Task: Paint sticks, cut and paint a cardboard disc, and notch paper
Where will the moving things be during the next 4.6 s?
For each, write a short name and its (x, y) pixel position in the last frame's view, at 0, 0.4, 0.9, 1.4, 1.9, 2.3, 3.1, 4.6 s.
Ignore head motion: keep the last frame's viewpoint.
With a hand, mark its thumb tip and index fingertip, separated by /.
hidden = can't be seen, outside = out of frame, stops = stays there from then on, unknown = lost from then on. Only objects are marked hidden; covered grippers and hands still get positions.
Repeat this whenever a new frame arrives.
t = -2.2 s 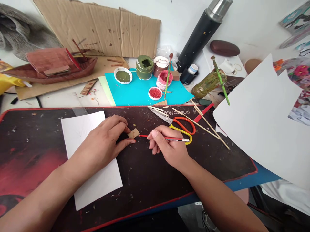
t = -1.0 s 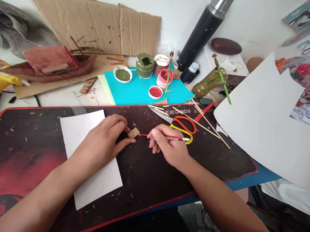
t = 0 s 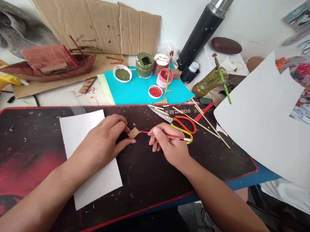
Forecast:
left hand: (134, 137)/(127, 136) (134, 136)/(127, 136) (135, 136)/(127, 136) (135, 137)/(127, 135) (134, 136)/(127, 135) (135, 137)/(127, 135) (138, 141)/(127, 135) (134, 136)/(134, 128)

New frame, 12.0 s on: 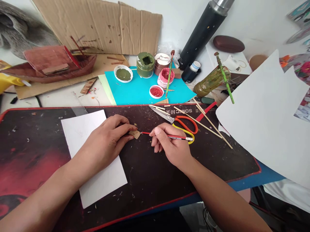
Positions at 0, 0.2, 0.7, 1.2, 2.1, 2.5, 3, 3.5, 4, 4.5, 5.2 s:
small brown cardboard piece: (135, 134) (135, 134) (135, 134) (135, 134) (135, 133) (135, 131) (126, 124) (117, 121) (120, 123) (120, 120) (119, 118)
red pencil: (167, 136) (166, 136) (166, 135) (167, 136) (165, 137) (170, 137) (174, 135) (172, 138) (173, 129) (189, 96) (176, 92)
left hand: (132, 133)/(137, 131) (132, 133)/(137, 130) (132, 134)/(136, 130) (132, 133)/(135, 130) (134, 134)/(132, 132) (135, 134)/(135, 131) (121, 120)/(121, 129) (115, 117)/(117, 132) (117, 123)/(123, 129) (115, 121)/(122, 126) (114, 120)/(121, 122)
right hand: (155, 128)/(151, 138) (155, 128)/(151, 138) (154, 128)/(150, 137) (156, 128)/(152, 138) (153, 130)/(150, 140) (160, 126)/(154, 137) (165, 123)/(157, 133) (164, 125)/(155, 133) (164, 124)/(159, 126) (191, 96)/(181, 87) (180, 134)/(177, 122)

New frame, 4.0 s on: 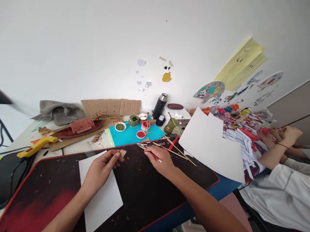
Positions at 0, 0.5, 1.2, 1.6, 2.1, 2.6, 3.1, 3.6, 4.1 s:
small brown cardboard piece: (123, 153) (122, 152) (121, 152) (121, 152) (120, 150) (118, 148) (121, 151) (127, 153) (126, 154)
red pencil: (151, 153) (160, 134) (152, 133) stops
scissors with red and yellow handles: (147, 149) (147, 149) (154, 152) (152, 157) (148, 163) (136, 149) (131, 146) (137, 149) (137, 152)
left hand: (123, 151)/(123, 158) (121, 151)/(121, 158) (120, 151)/(120, 156) (121, 151)/(121, 156) (119, 149)/(120, 153) (115, 150)/(117, 149) (116, 153)/(119, 150) (120, 156)/(120, 149) (128, 157)/(123, 162)
right hand: (146, 151)/(144, 154) (161, 134)/(155, 129) (160, 160)/(157, 152) (159, 166)/(154, 156) (145, 171)/(143, 168) (138, 145)/(129, 155) (129, 144)/(123, 155) (128, 152)/(127, 156) (126, 153)/(127, 157)

